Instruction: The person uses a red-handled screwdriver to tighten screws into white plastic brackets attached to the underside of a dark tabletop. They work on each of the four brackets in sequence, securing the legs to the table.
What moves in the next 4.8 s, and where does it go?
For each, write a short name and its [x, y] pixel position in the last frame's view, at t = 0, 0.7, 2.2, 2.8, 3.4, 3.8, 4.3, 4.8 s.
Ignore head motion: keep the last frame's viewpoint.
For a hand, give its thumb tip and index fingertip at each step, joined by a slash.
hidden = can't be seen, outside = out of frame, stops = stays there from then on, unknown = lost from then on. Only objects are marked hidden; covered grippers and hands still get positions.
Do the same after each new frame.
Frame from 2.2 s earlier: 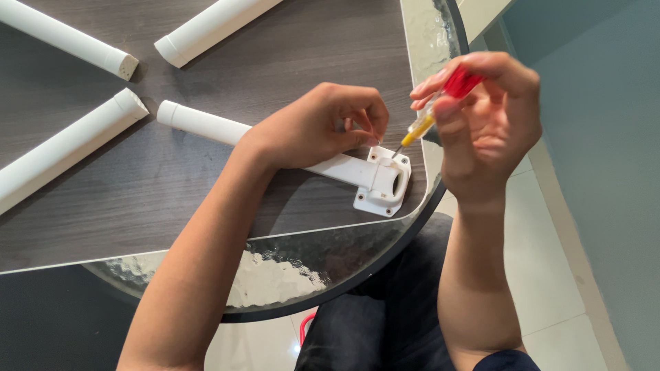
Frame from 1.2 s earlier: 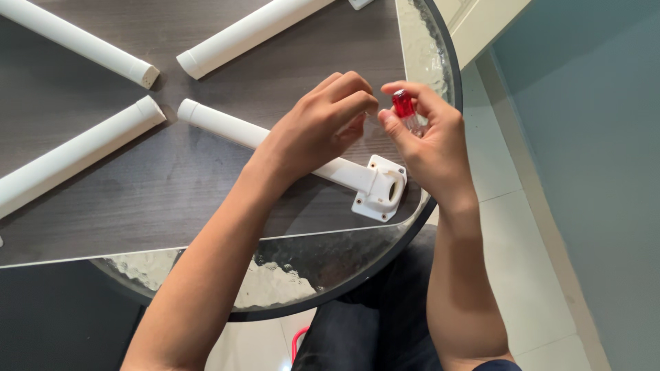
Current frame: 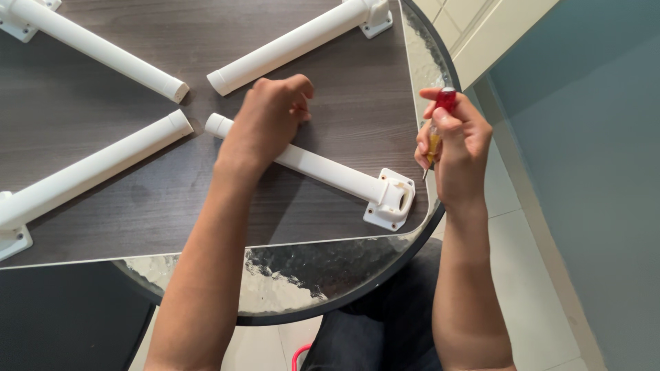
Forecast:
red-handled screwdriver: [438, 126] [456, 138] [436, 153] [434, 145] [432, 144] [431, 152] [438, 148] [438, 148]
small metal screw: [339, 119] [292, 109] stops
left hand: [305, 105]/[312, 96] [401, 193]/[396, 173] [387, 240]/[403, 176] [416, 171]/[418, 140] [422, 171]/[410, 153] [424, 175]/[399, 157] [419, 170]/[399, 148] [420, 171]/[396, 150]
right hand: [440, 110]/[422, 97] [456, 144]/[468, 106] [440, 168]/[454, 122] [436, 154]/[456, 119] [426, 156]/[439, 127] [409, 170]/[429, 134] [431, 162]/[442, 125] [442, 161]/[442, 129]

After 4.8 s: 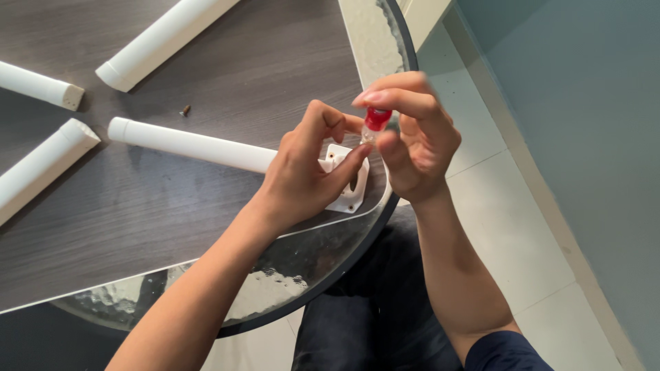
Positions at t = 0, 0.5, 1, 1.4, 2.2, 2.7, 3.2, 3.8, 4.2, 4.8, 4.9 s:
red-handled screwdriver: [373, 125] [377, 122] [379, 116] [386, 117] [384, 121] [378, 124] [382, 121] [387, 119] [381, 121] [391, 131] [403, 144]
left hand: [370, 149]/[339, 129] [369, 148]/[340, 127] [366, 148]/[338, 122] [373, 146]/[342, 122] [375, 152]/[349, 127] [373, 152]/[349, 124] [374, 148]/[349, 120] [379, 149]/[367, 129] [376, 155]/[367, 132] [380, 160]/[366, 154] [374, 170]/[364, 166]
right hand: [378, 140]/[374, 101] [391, 118]/[382, 94] [399, 122]/[393, 78] [367, 138]/[381, 93] [372, 130]/[384, 95] [362, 144]/[378, 102] [374, 134]/[382, 99] [385, 123]/[393, 88] [382, 127]/[385, 97] [401, 121]/[397, 96] [429, 130]/[428, 98]

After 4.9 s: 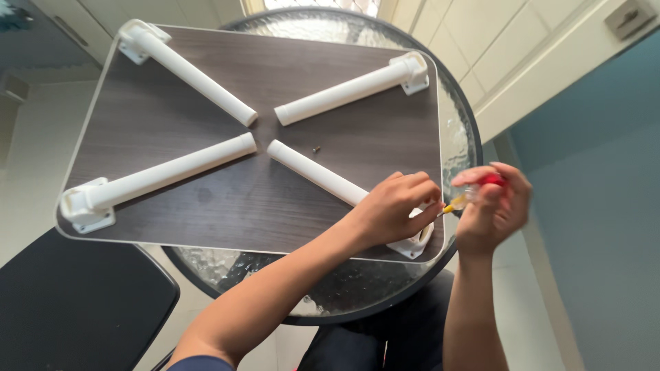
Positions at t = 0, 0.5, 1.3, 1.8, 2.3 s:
red-handled screwdriver: [469, 195] [473, 227] [235, 334] outside [184, 355]
left hand: [441, 209]/[433, 205] [313, 135]/[308, 130] [228, 360]/[225, 354] [149, 361]/[153, 362] [95, 342]/[101, 345]
right hand: [494, 189]/[494, 168] [475, 223]/[478, 205] [220, 340]/[213, 320] outside/[177, 369] [174, 365]/[171, 351]

